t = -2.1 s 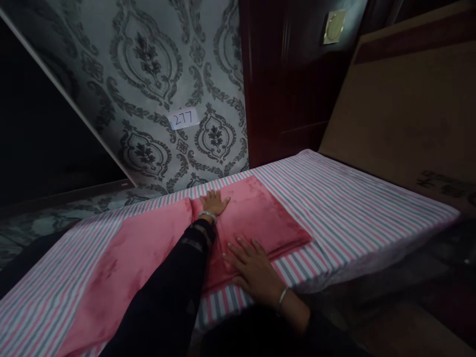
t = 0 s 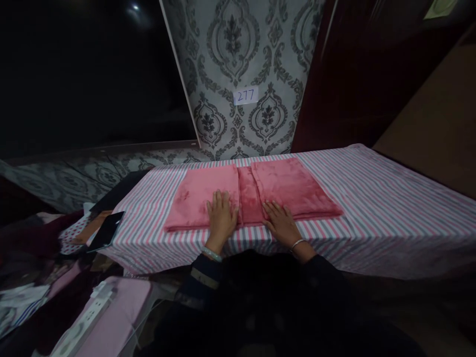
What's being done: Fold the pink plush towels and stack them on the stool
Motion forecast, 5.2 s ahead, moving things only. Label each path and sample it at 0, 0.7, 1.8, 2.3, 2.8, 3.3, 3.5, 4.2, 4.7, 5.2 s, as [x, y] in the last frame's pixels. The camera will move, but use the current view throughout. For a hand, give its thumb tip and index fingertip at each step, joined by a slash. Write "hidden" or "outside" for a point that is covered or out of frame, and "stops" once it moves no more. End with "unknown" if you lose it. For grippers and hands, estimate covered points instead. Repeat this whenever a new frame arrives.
pink plush towel: [248, 193] [248, 193] [248, 193] [248, 193] [245, 192] [262, 188] [270, 170] [281, 182] [279, 187] [271, 181]
left hand: [238, 209]/[229, 196] [247, 207]/[240, 195] [177, 216]/[174, 214] [181, 220]/[177, 212] [182, 222]/[178, 214] [231, 154]/[229, 155] [306, 172]/[307, 170] [252, 184]/[249, 182] [262, 188]/[260, 186] [221, 174]/[226, 174]
right hand: [263, 219]/[261, 204] [260, 224]/[261, 206] [259, 232]/[260, 215] [260, 231]/[260, 214] [255, 212]/[254, 199] [275, 179]/[263, 177] [321, 164]/[293, 168] [315, 156]/[311, 149] [322, 181]/[320, 180] [312, 186]/[306, 181]

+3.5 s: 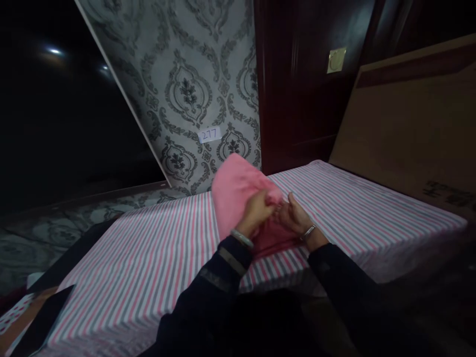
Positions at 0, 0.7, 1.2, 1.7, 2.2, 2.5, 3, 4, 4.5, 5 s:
pink plush towel: [245, 201] [259, 211] [260, 216] [247, 215] [233, 236] [232, 230] [226, 224] [230, 246] [232, 248] [234, 243]
left hand: [273, 205]/[273, 203] [228, 222]/[226, 219] [237, 226]/[236, 223] [192, 220]/[195, 220] [209, 273]/[191, 259] [245, 286]/[239, 260] [218, 238]/[217, 226] [189, 216]/[189, 220] [194, 216]/[195, 217] [198, 215]/[195, 218]
right hand: [286, 193]/[264, 199] [280, 186]/[275, 179] [294, 207]/[292, 206] [281, 219]/[277, 213] [260, 262]/[261, 261] [257, 260]/[258, 253] [275, 237]/[283, 216] [256, 196]/[258, 193] [252, 202]/[254, 203] unknown

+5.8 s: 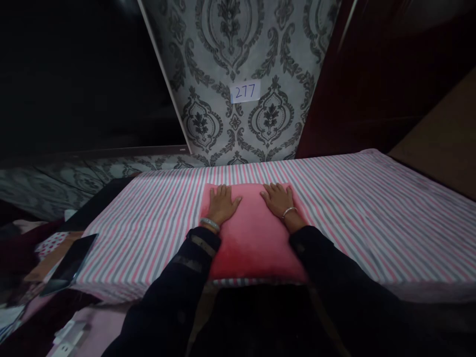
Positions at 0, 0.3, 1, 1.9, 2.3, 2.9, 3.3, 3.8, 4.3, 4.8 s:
left hand: [239, 198]/[230, 188] [238, 197]/[228, 188] [226, 192]/[218, 185] [262, 278]/[266, 250] [264, 281]/[266, 250] [235, 261]/[231, 236] [236, 263]/[232, 236] [233, 258]/[229, 234] [309, 281]/[306, 249] [304, 282]/[306, 252]
right hand: [262, 193]/[262, 188] [263, 192]/[262, 187] [269, 189]/[273, 184] [239, 206]/[233, 195] [240, 193]/[237, 186] [205, 223]/[197, 213] [205, 197]/[201, 193] [214, 207]/[207, 195] [266, 218]/[255, 205] [266, 188]/[262, 182]

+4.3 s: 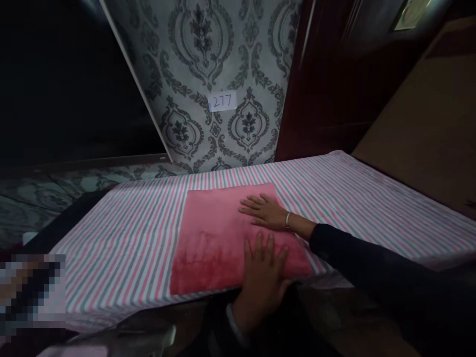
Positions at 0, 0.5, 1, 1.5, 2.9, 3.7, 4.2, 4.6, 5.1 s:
left hand: [290, 279]/[286, 248] [286, 281]/[286, 251] [268, 276]/[266, 247] [258, 281]/[255, 248] [217, 268]/[214, 244] [230, 238]/[228, 218] [222, 210]/[217, 197] [219, 209]/[217, 198] [196, 202]/[182, 199]
right hand: [249, 221]/[238, 210] [249, 192]/[245, 187] [232, 219]/[223, 208] [222, 204]/[218, 195] [193, 204]/[192, 194] [248, 217]/[244, 203] [244, 207]/[243, 195] [245, 206]/[243, 195] [264, 195]/[274, 184]

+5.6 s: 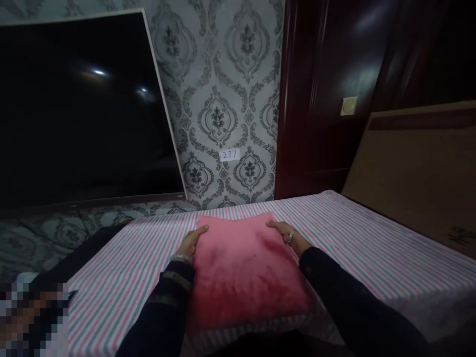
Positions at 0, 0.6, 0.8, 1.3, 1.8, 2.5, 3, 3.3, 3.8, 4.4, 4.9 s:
pink plush towel: [242, 268] [240, 246] [242, 257] stops
left hand: [210, 227]/[210, 231] [193, 264]/[190, 248] [181, 300]/[191, 285] [229, 272]/[220, 252] [229, 278]/[221, 259] [253, 311]/[251, 277] [252, 311]/[250, 277] [232, 305]/[229, 279] [229, 311]/[227, 279] [224, 305]/[225, 274] [263, 284]/[268, 261]

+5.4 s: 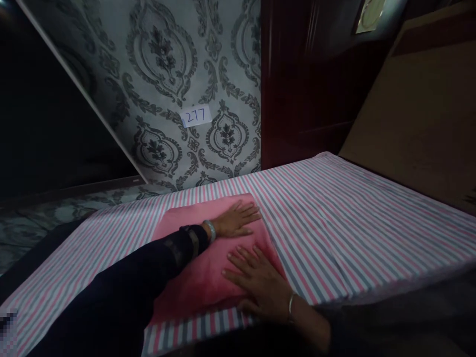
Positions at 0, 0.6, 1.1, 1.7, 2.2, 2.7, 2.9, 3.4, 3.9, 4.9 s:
left hand: [253, 232]/[262, 217] [243, 193]/[243, 185] [233, 263]/[246, 243] [225, 208]/[230, 202] [215, 245]/[227, 231] [199, 232]/[207, 217] [194, 215]/[201, 209] [183, 221]/[186, 207] [238, 304]/[232, 263] [256, 304]/[255, 267]
right hand: [234, 312]/[221, 272] [236, 312]/[222, 272] [210, 301]/[194, 284] [211, 306]/[194, 283] [191, 314]/[182, 289] [175, 318]/[160, 297] [174, 316]/[161, 294] [172, 315]/[158, 292] [211, 253]/[201, 242] [234, 235]/[224, 224]

